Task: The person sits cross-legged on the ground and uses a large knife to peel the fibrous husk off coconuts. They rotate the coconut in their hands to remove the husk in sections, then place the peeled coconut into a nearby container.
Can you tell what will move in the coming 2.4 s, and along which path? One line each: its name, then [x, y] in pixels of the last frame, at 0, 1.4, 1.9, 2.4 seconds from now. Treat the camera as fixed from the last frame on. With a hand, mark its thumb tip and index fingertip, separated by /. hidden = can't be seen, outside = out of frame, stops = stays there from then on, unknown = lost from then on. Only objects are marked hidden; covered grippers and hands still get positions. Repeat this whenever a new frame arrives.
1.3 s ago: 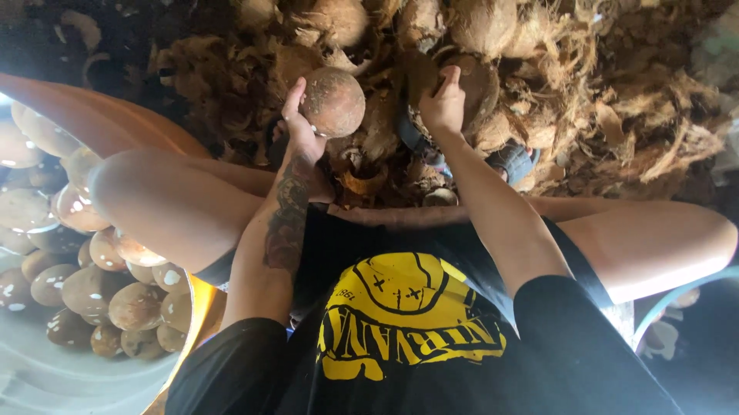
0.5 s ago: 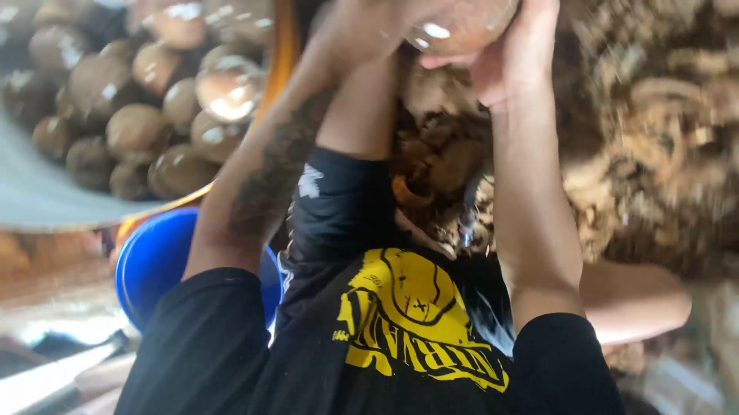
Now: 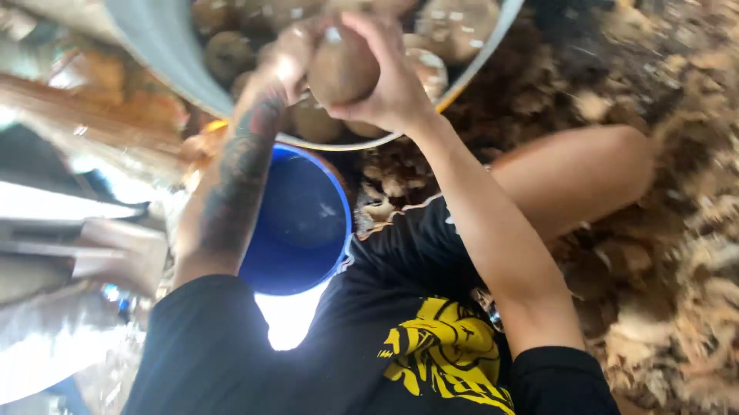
smooth peeled coconut: [342, 66] [420, 128] stops

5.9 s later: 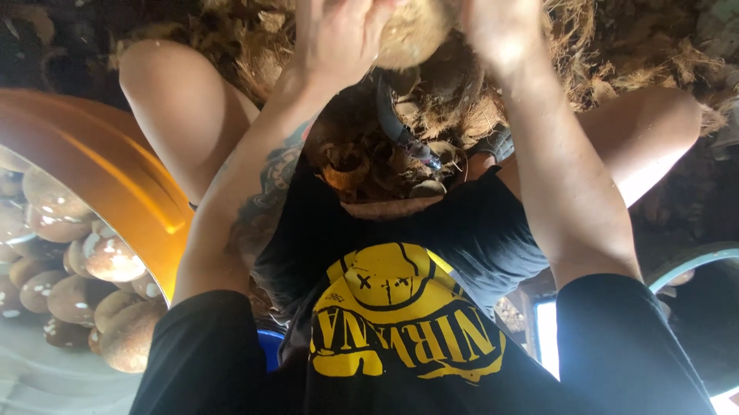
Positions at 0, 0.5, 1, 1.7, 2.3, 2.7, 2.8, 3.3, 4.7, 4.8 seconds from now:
fibrous brown coconut: [410, 29] [409, 63] [396, 38] [396, 52] [393, 58] [395, 45] [395, 50] [427, 32] [379, 15] [387, 20]

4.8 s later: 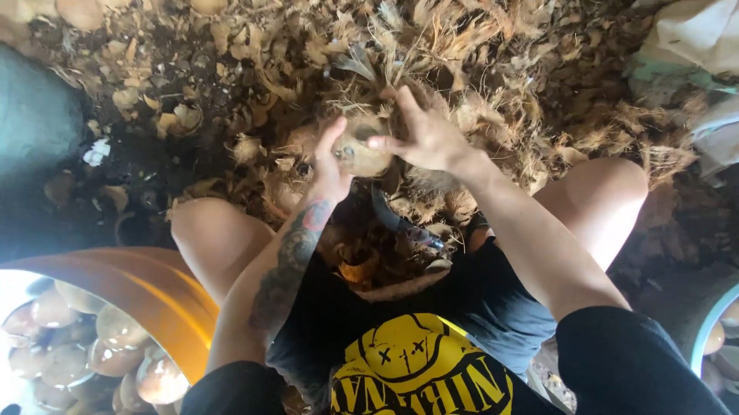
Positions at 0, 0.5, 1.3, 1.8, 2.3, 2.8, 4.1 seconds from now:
fibrous brown coconut: [363, 146] [361, 141] [344, 163] [338, 161] [342, 149] [336, 137] [346, 155]
left hand: [343, 118]/[362, 118] [339, 131]/[341, 114] [346, 148]/[330, 120] [328, 160]/[321, 111] [320, 145]/[306, 136] [344, 142]/[313, 112] [364, 181]/[332, 118]
right hand: [370, 140]/[382, 92] [387, 106]/[388, 94] [359, 153]/[354, 139] [407, 86]/[408, 92] [372, 122]/[378, 125] [371, 114]/[374, 111] [380, 120]/[371, 110]

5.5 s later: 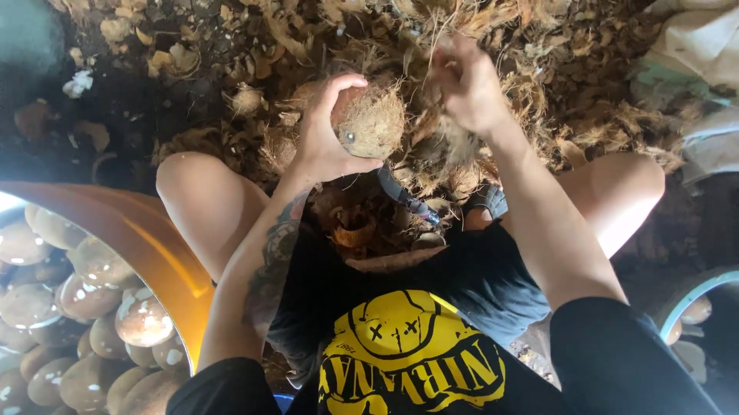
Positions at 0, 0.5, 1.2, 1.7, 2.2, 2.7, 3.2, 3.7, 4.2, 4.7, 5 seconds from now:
fibrous brown coconut: [368, 121] [378, 127] [347, 111] [326, 107] [378, 119] [404, 150] [377, 122] [355, 126] [351, 120] [331, 106] [299, 108]
left hand: [384, 154]/[364, 84] [391, 162]/[376, 91] [346, 142]/[323, 72] [307, 111]/[304, 90] [375, 136]/[376, 79] [398, 159]/[401, 114] [353, 126]/[369, 80] [342, 150]/[337, 82] [343, 140]/[340, 77] [302, 107]/[315, 66] [257, 102]/[289, 76]
right hand: [447, 77]/[429, 67] [428, 93]/[414, 89] [478, 73]/[475, 65] [479, 135]/[492, 96] [407, 85]/[410, 87] [475, 45]/[490, 59] [404, 78]/[410, 94] [467, 30]/[463, 43] [394, 79]/[401, 112] [428, 159]/[429, 167] [425, 221]/[423, 218]

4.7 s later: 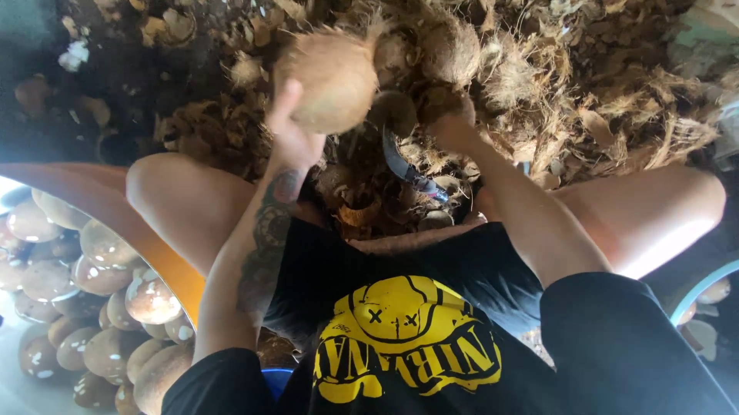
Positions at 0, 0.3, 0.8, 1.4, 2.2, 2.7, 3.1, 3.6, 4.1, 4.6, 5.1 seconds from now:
fibrous brown coconut: [327, 82] [293, 84] [293, 100] [328, 137] [332, 144] [328, 140] [330, 153] [328, 150] [327, 156] [318, 147] [321, 144]
large curved knife with pink and black handle: [403, 171] [401, 166] [383, 160] [359, 245] [366, 243] [382, 217] outside [433, 403] [343, 292] [388, 221] [370, 209]
left hand: [295, 83]/[308, 36] [247, 79]/[281, 47] [241, 91]/[293, 64] [295, 117]/[306, 128] [306, 117]/[317, 127] [281, 119]/[309, 104] [308, 123]/[317, 132] [302, 130]/[309, 126] [306, 133]/[311, 147] [269, 124]/[309, 109] [283, 117]/[312, 112]
right hand: [438, 133]/[438, 141] [432, 199]/[431, 195] [409, 193]/[408, 176] [396, 233]/[398, 236] [399, 249]/[400, 254] [403, 226]/[402, 230] [404, 225]/[411, 257] [383, 240]/[376, 236] [389, 252]/[393, 265] [399, 229]/[398, 238] [392, 228]/[394, 226]

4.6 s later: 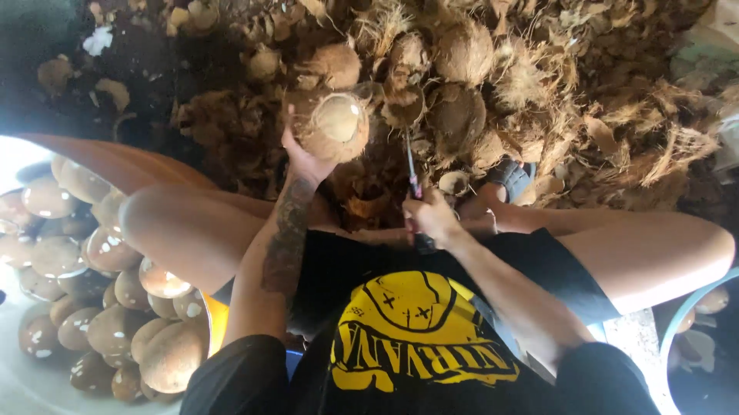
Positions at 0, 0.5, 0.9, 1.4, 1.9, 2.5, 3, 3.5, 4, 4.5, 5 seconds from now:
fibrous brown coconut: [333, 124] [336, 123] [337, 138] [350, 130] [343, 123] [343, 123] [345, 123] [347, 135] [349, 118] [356, 121] [334, 106]
large curved knife with pink and black handle: [411, 167] [390, 170] [515, 256] [483, 141] [427, 141] [386, 170] [499, 260] [492, 139] [387, 164] [438, 146] [408, 162]
left hand: [289, 95]/[327, 87] [302, 91]/[329, 92] [313, 105]/[322, 107] [332, 104]/[347, 107] [317, 99]/[340, 94] [316, 104]/[337, 103] [323, 90]/[329, 99] [309, 106]/[343, 103] [335, 99]/[334, 97] [365, 117]/[346, 87] [305, 86]/[322, 76]
right hand: [404, 212]/[402, 221] [396, 212]/[398, 211] [449, 205]/[421, 220] [421, 192]/[422, 197] [415, 195]/[415, 209] [399, 232]/[403, 234] [404, 219]/[407, 223] [425, 212]/[429, 177] [392, 210]/[396, 211] [408, 232]/[419, 230] [406, 211]/[409, 221]

